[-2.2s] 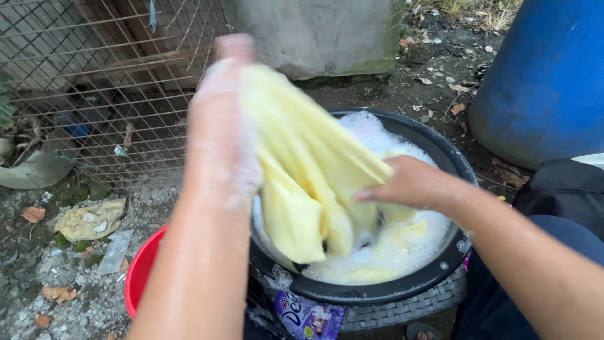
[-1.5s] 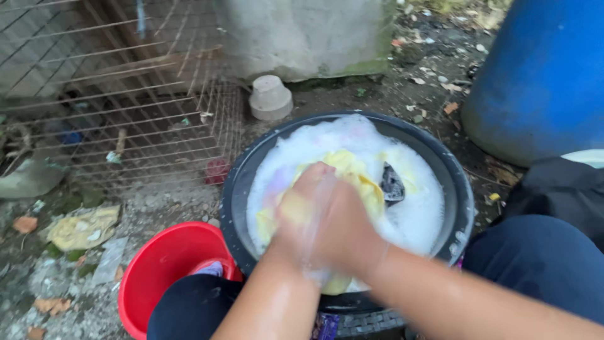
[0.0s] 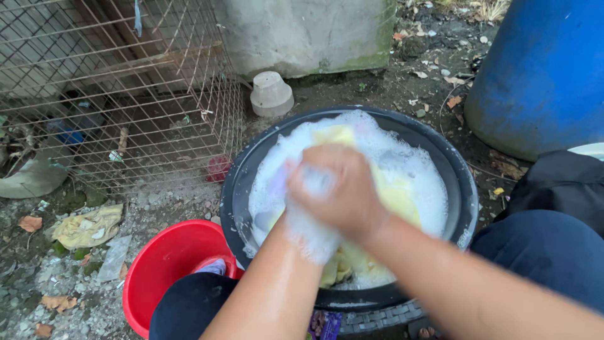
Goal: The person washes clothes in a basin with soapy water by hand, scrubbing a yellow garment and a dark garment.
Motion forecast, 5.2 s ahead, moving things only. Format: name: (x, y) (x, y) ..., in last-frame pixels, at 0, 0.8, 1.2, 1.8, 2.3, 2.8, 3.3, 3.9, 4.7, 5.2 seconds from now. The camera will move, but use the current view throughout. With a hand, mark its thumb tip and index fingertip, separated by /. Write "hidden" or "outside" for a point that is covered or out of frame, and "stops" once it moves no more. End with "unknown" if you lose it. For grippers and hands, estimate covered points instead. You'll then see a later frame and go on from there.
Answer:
yellow garment with black sleeves: (368, 208) (370, 187) (317, 171) (356, 216) (355, 212) (347, 209) (383, 187) (364, 174) (346, 184) (328, 191)
left hand: (301, 154)/(332, 145) (370, 217)/(344, 201) (320, 85)/(324, 85) (323, 158)/(350, 165) (309, 153)/(329, 152) (336, 157)/(327, 164) (308, 146)/(337, 143) (304, 92)/(293, 102) (322, 118)/(328, 127) (307, 147)/(327, 148)
right hand: (300, 173)/(303, 169) (436, 19)/(435, 51) (346, 179)/(343, 142) (316, 167)/(316, 159) (393, 125)/(393, 132) (357, 171)/(362, 115) (314, 159)/(312, 161) (384, 67)/(388, 87) (355, 186)/(355, 158) (326, 138)/(332, 123)

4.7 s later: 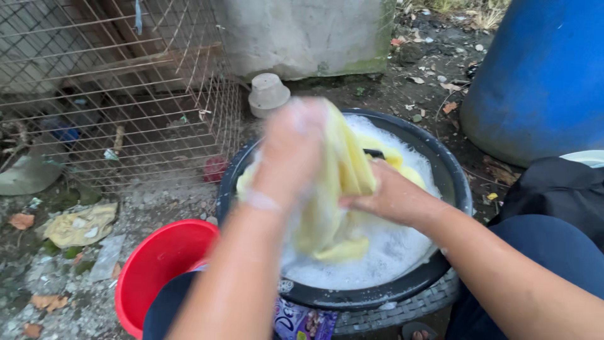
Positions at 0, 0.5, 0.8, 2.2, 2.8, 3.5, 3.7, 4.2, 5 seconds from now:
yellow garment with black sleeves: (335, 184) (317, 191) (320, 185) (386, 159) (379, 150) (338, 194) (352, 180) (331, 207) (336, 210)
left hand: (310, 120)/(316, 129) (295, 148)/(315, 149) (311, 157)/(334, 162) (311, 156)/(318, 161) (299, 124)/(328, 125) (319, 149)/(349, 160) (276, 125)/(309, 134) (299, 110)/(293, 124) (323, 147)/(339, 146)
right hand: (344, 186)/(344, 159) (314, 139)/(320, 124) (282, 202)/(293, 188) outside/(422, 6) (504, 47)/(450, 46) (312, 182)/(314, 169) (417, 119)/(411, 120) (333, 152)/(326, 112) (312, 121)/(313, 132)

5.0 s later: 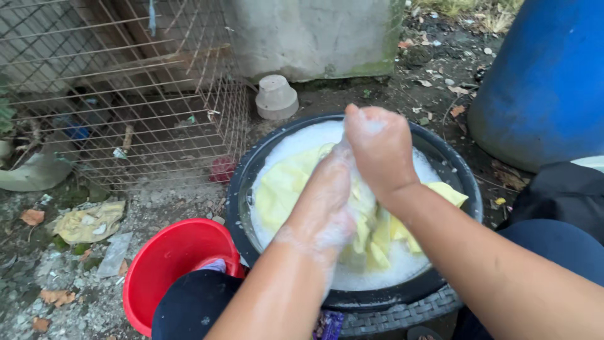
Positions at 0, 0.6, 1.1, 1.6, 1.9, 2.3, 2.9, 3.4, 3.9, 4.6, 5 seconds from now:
yellow garment with black sleeves: (354, 208) (357, 208) (370, 182) (386, 188) (379, 207) (392, 150) (336, 173) (366, 165) (335, 184) (369, 212) (366, 195)
left hand: (343, 144)/(359, 144) (341, 102)/(318, 113) (315, 150)/(325, 151) (346, 148)/(348, 145) (344, 167)/(345, 163) (322, 183)/(321, 175) (282, 133)/(294, 115) (300, 179)/(299, 165) (318, 111)/(315, 118) (386, 185)/(362, 170) (307, 166)/(270, 147)
right hand: (335, 117)/(334, 128) (335, 150)/(351, 148) (373, 141)/(391, 74) (311, 168)/(311, 146) (339, 132)/(345, 139) (420, 36)/(437, 28) (356, 150)/(358, 126) (408, 53)/(399, 77) (343, 188)/(336, 149) (329, 171)/(331, 168) (404, 112)/(406, 133)

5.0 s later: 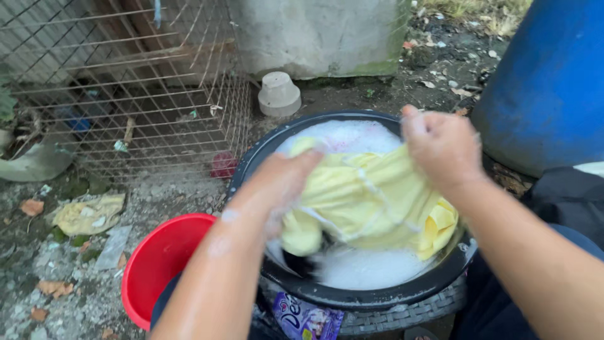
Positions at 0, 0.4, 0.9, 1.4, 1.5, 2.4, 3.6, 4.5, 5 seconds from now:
yellow garment with black sleeves: (363, 198) (378, 199) (349, 180) (364, 186) (357, 182) (378, 206) (340, 209) (357, 210) (349, 192)
left hand: (305, 170)/(268, 150) (368, 127)/(365, 114) (217, 119)/(224, 146) (314, 161)/(315, 163) (309, 134)/(324, 144) (329, 154)/(350, 166) (280, 102)/(289, 138) (337, 150)/(351, 153) (286, 164)/(256, 161)
right hand: (400, 115)/(403, 136) (378, 51)/(367, 66) (397, 138)/(388, 141) (392, 134)/(376, 141) (391, 121)/(373, 132) (298, 202)/(295, 198) (341, 183)/(331, 171) (316, 195)/(318, 170) (393, 126)/(417, 88)

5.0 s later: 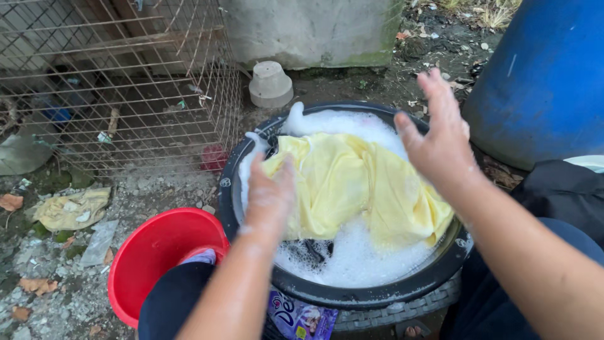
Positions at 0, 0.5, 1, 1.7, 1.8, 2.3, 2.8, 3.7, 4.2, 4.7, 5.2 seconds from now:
yellow garment with black sleeves: (354, 189) (376, 188) (397, 191) (362, 150) (360, 150) (376, 165) (394, 170) (367, 207) (362, 186) (376, 195) (371, 213)
left hand: (289, 159)/(257, 154) (329, 125)/(329, 121) (346, 146)/(372, 138) (248, 80)/(274, 86) (230, 87)/(254, 89) (292, 142)/(275, 142) (333, 108)/(318, 121) (318, 169)/(348, 170) (294, 137)/(302, 134) (311, 147)/(328, 142) (358, 133)/(384, 145)
right hand: (403, 122)/(429, 82) (354, 196)/(354, 153) (324, 176)/(320, 163) (425, 73)/(426, 100) (429, 64)/(427, 91) (410, 70)/(400, 101) (413, 58)/(445, 32) (334, 152)/(338, 132) (403, 104)/(424, 83) (326, 194)/(331, 185) (351, 155)/(359, 154)

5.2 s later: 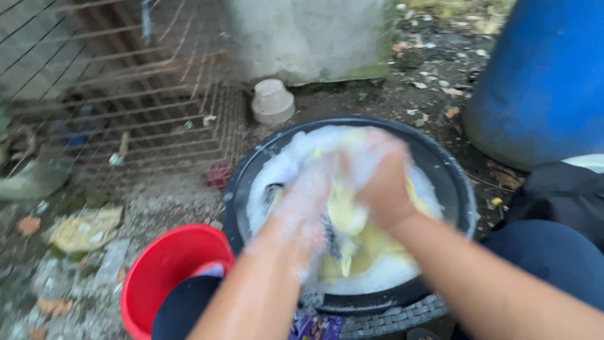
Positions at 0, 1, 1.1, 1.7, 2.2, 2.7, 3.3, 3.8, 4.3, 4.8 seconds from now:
yellow garment with black sleeves: (359, 212) (382, 190) (389, 190) (378, 211) (354, 223) (352, 191) (359, 194) (371, 213) (369, 213) (341, 198)
left hand: (339, 138)/(366, 148) (364, 172)/(325, 138) (377, 171)/(356, 167) (325, 136)/(352, 141) (330, 159)/(361, 166) (351, 108)/(340, 122) (316, 101)/(341, 117) (312, 137)/(336, 143) (355, 153)/(332, 161) (280, 154)/(311, 152)
right hand: (337, 159)/(344, 158) (394, 99)/(401, 80) (395, 78)/(418, 55) (307, 159)/(303, 160) (343, 136)/(350, 149) (382, 95)/(365, 123) (374, 79)/(353, 116) (310, 140)/(316, 167) (320, 103)/(338, 123) (351, 177)/(338, 158)

